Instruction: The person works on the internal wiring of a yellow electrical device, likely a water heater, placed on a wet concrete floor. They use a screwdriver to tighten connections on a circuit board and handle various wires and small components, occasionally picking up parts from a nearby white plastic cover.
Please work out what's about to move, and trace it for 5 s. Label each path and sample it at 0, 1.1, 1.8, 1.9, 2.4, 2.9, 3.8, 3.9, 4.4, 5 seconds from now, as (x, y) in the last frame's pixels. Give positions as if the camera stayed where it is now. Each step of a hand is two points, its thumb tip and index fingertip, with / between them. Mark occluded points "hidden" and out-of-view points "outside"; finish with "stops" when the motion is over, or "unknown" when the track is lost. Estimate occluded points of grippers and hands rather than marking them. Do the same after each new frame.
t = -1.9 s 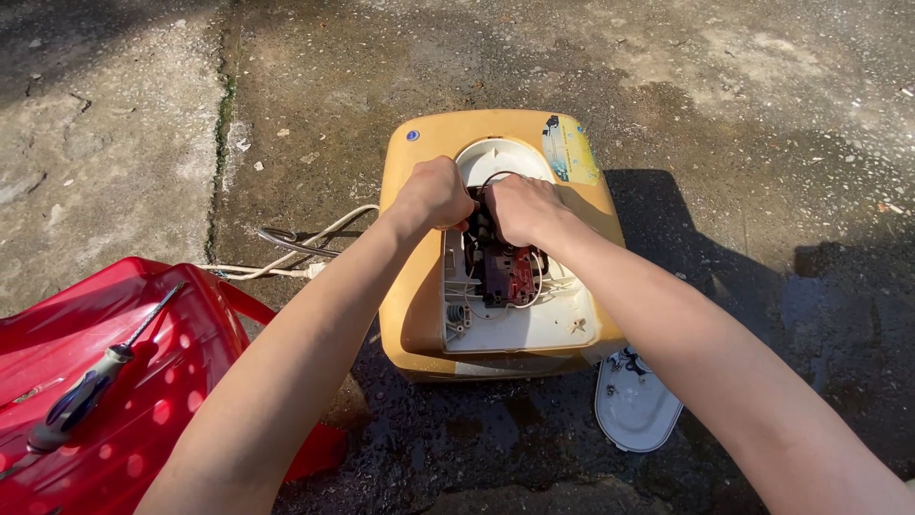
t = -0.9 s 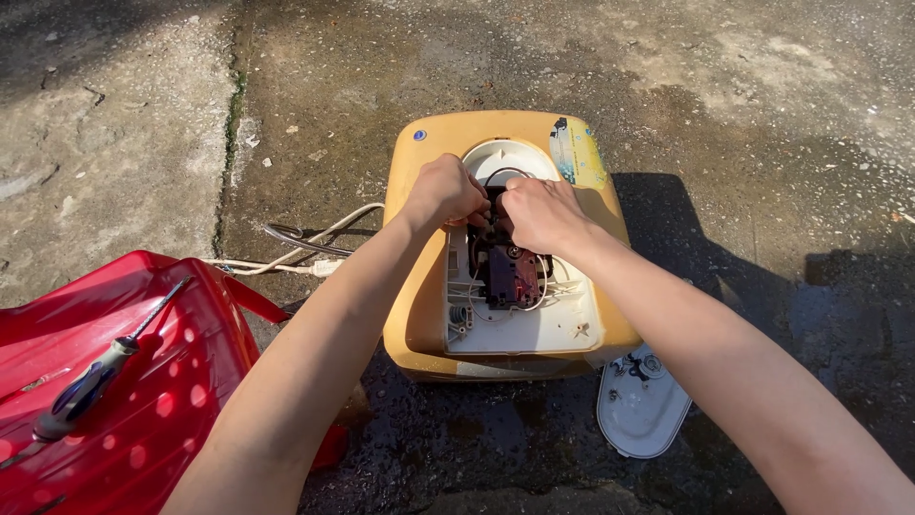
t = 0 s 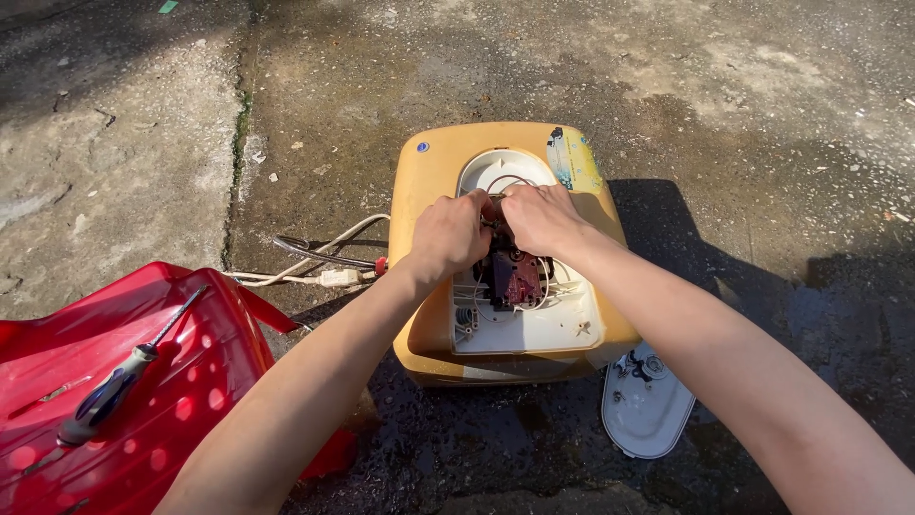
brass-coloured metal bracket: hidden (523, 222) (521, 220) (522, 211) (531, 195) (517, 218) (524, 179) (518, 200) (514, 211) (508, 223)
left hand: (480, 230)/(485, 221) (480, 207)/(478, 204) (481, 208)/(478, 207) (481, 209)/(478, 208) (480, 209)/(477, 207) (480, 208)/(476, 208) (477, 208)/(475, 205) (480, 209)/(477, 206) (477, 206)/(474, 203) (474, 203)/(474, 201)
right hand: (518, 224)/(517, 212) (544, 197)/(546, 201) (535, 214)/(529, 196) (535, 212)/(533, 185) (526, 199)/(537, 194) (534, 231)/(527, 231) (534, 167)/(531, 157) (530, 171)/(523, 165) (525, 209)/(512, 181) (511, 229)/(506, 214)

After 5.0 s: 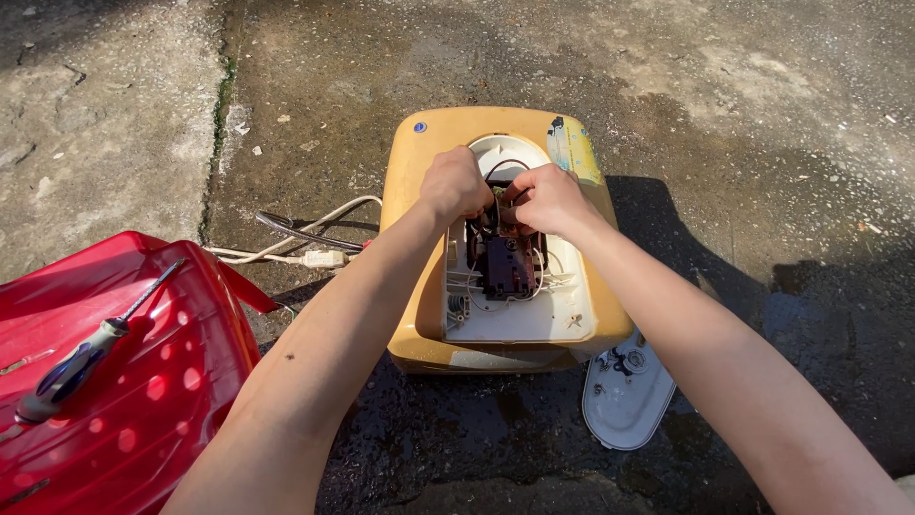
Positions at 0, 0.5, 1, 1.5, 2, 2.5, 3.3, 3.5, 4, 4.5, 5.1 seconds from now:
left hand: (474, 190)/(473, 189) (470, 187)/(468, 183) (466, 177)/(466, 171) (461, 178)/(458, 178) (479, 197)/(474, 196) (476, 189)/(469, 188) (477, 197)/(472, 191) (476, 195)/(476, 193) (477, 196)/(478, 183) stops
right hand: (510, 219)/(506, 204) (521, 210)/(516, 213) (511, 196)/(506, 189) (519, 196)/(515, 199) (509, 201)/(510, 205) (527, 205)/(520, 210) (505, 211)/(505, 214) (509, 211)/(507, 215) (625, 355)/(623, 345) (608, 386)/(605, 372) (601, 371)/(600, 369)

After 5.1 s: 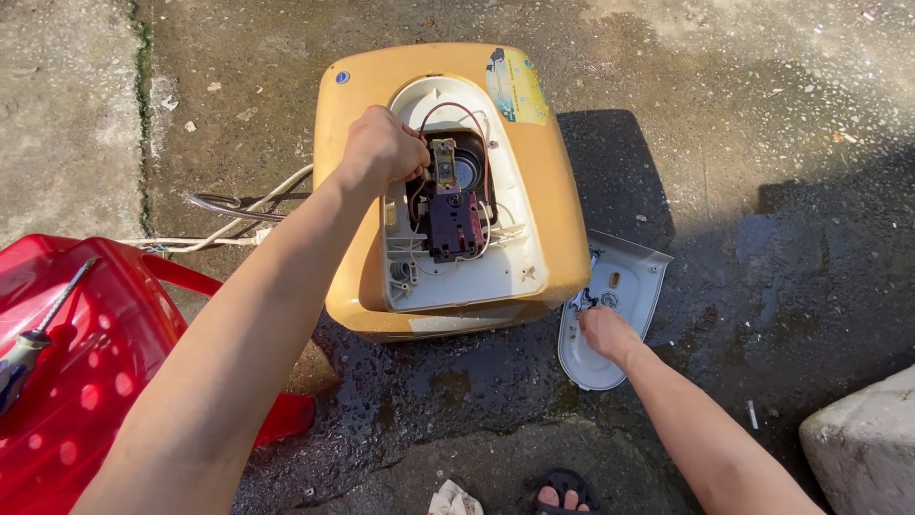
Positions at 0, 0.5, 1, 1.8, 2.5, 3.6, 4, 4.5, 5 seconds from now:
right hand: (582, 331)/(581, 328) (601, 332)/(602, 326) (604, 327)/(611, 317) (609, 311)/(609, 307) (591, 266)/(587, 246) (539, 55)/(554, 55) (602, 235)/(602, 225) (636, 294)/(632, 285) (582, 363)/(581, 354)

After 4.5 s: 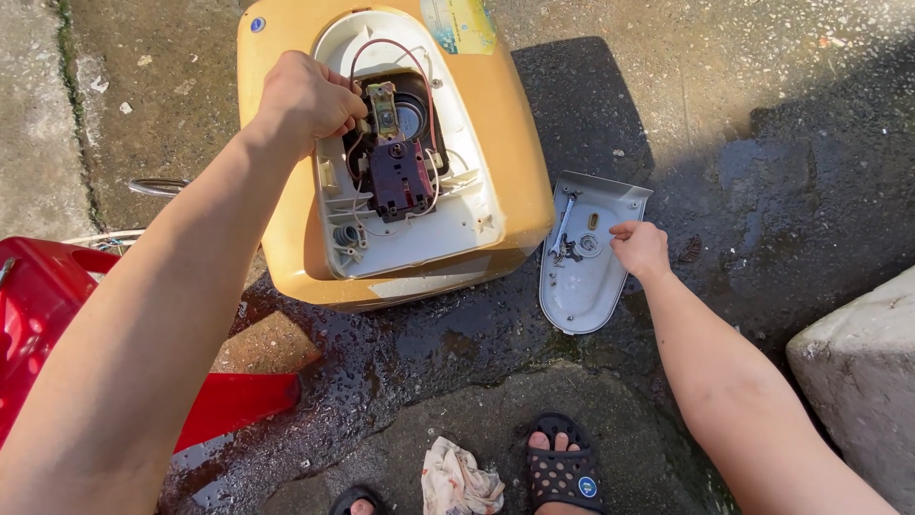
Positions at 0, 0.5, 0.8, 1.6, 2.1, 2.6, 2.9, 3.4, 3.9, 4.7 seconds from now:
brass-coloured metal bracket: (383, 112) (383, 112) (383, 112) (383, 112) (386, 128) (385, 131) (376, 127) hidden hidden hidden
left hand: (359, 111)/(356, 109) (354, 113)/(349, 111) (354, 114)/(348, 111) (363, 120)/(362, 119) (357, 125)/(364, 114) (351, 125)/(364, 116) (352, 128)/(366, 118) (351, 120)/(364, 111) (343, 114)/(331, 95) (332, 117)/(341, 105)
right hand: (617, 244)/(614, 235) (568, 321)/(566, 313) (574, 320)/(565, 316) (601, 141)/(603, 128) (395, 117)/(392, 111) (398, 128)/(400, 117) (396, 131)/(398, 130) (412, 125)/(401, 122) stops

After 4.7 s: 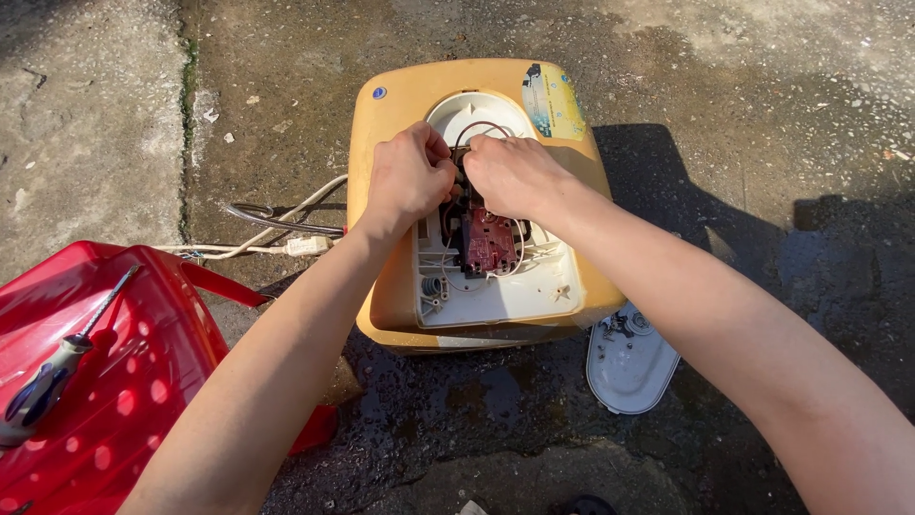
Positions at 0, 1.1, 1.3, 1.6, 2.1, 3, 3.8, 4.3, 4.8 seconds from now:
white plastic cover: (632, 358) (632, 358) (632, 358) (632, 358) (632, 358) (632, 358) (632, 358) (632, 358) (657, 295)
small black cable clamp: (621, 313) (621, 313) (621, 313) (621, 313) (621, 313) (639, 292) hidden hidden (633, 290)
left hand: (434, 167)/(442, 157) (439, 154)/(446, 149) (441, 152)/(446, 147) (441, 154)/(448, 149) (438, 153)/(446, 149) (437, 152)/(446, 147) (433, 152)/(442, 146) (436, 148)/(442, 142) (668, 389)/(677, 379)
right hand: (499, 180)/(486, 174) (602, 347)/(596, 339) (605, 342)/(601, 341) (625, 308)/(607, 299) (640, 318)/(635, 313) (652, 315)/(650, 312) (623, 310)/(615, 302) (650, 280)/(650, 290) (679, 299)/(698, 302)

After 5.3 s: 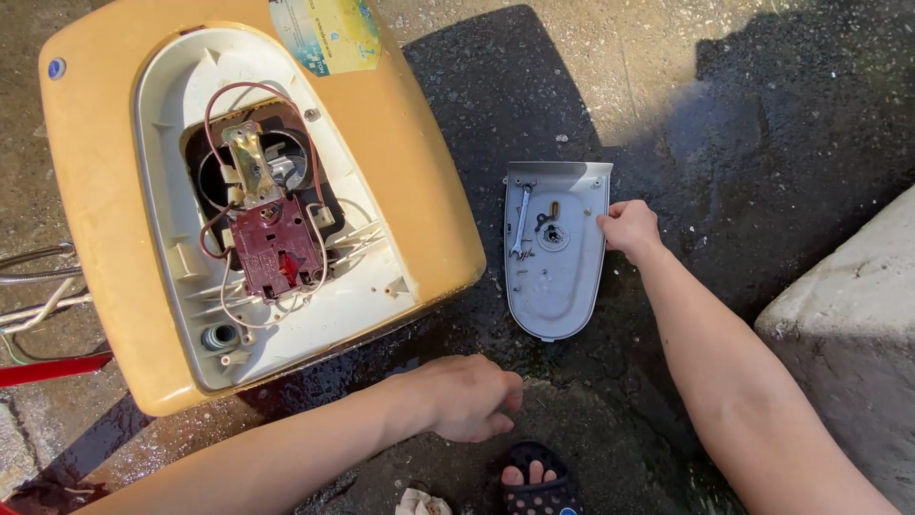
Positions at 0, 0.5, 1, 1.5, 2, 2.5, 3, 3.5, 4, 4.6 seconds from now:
white plastic cover: (556, 248) (579, 148) (410, 360) (346, 496) (329, 482) (314, 513) outside outside outside (575, 141)
small black cable clamp: (543, 220) (551, 102) (384, 206) hidden hidden hidden (304, 345) (348, 349) (363, 346) (558, 103)
left hand: (500, 429)/(506, 410) (447, 467)/(463, 444) (283, 358)/(294, 327) (287, 375)/(298, 365) (315, 377)/(317, 358) (338, 410)/(355, 365) (115, 337)/(128, 343) outside outside (99, 302)/(64, 238)
right hand: (605, 222)/(602, 224) (651, 103)/(638, 97) (522, 153)/(497, 155) (459, 222)/(423, 207) (443, 215)/(406, 199) (424, 233)/(380, 215) (406, 255)/(392, 264) (441, 251)/(393, 224) (456, 245)/(410, 221) (647, 117)/(640, 109)

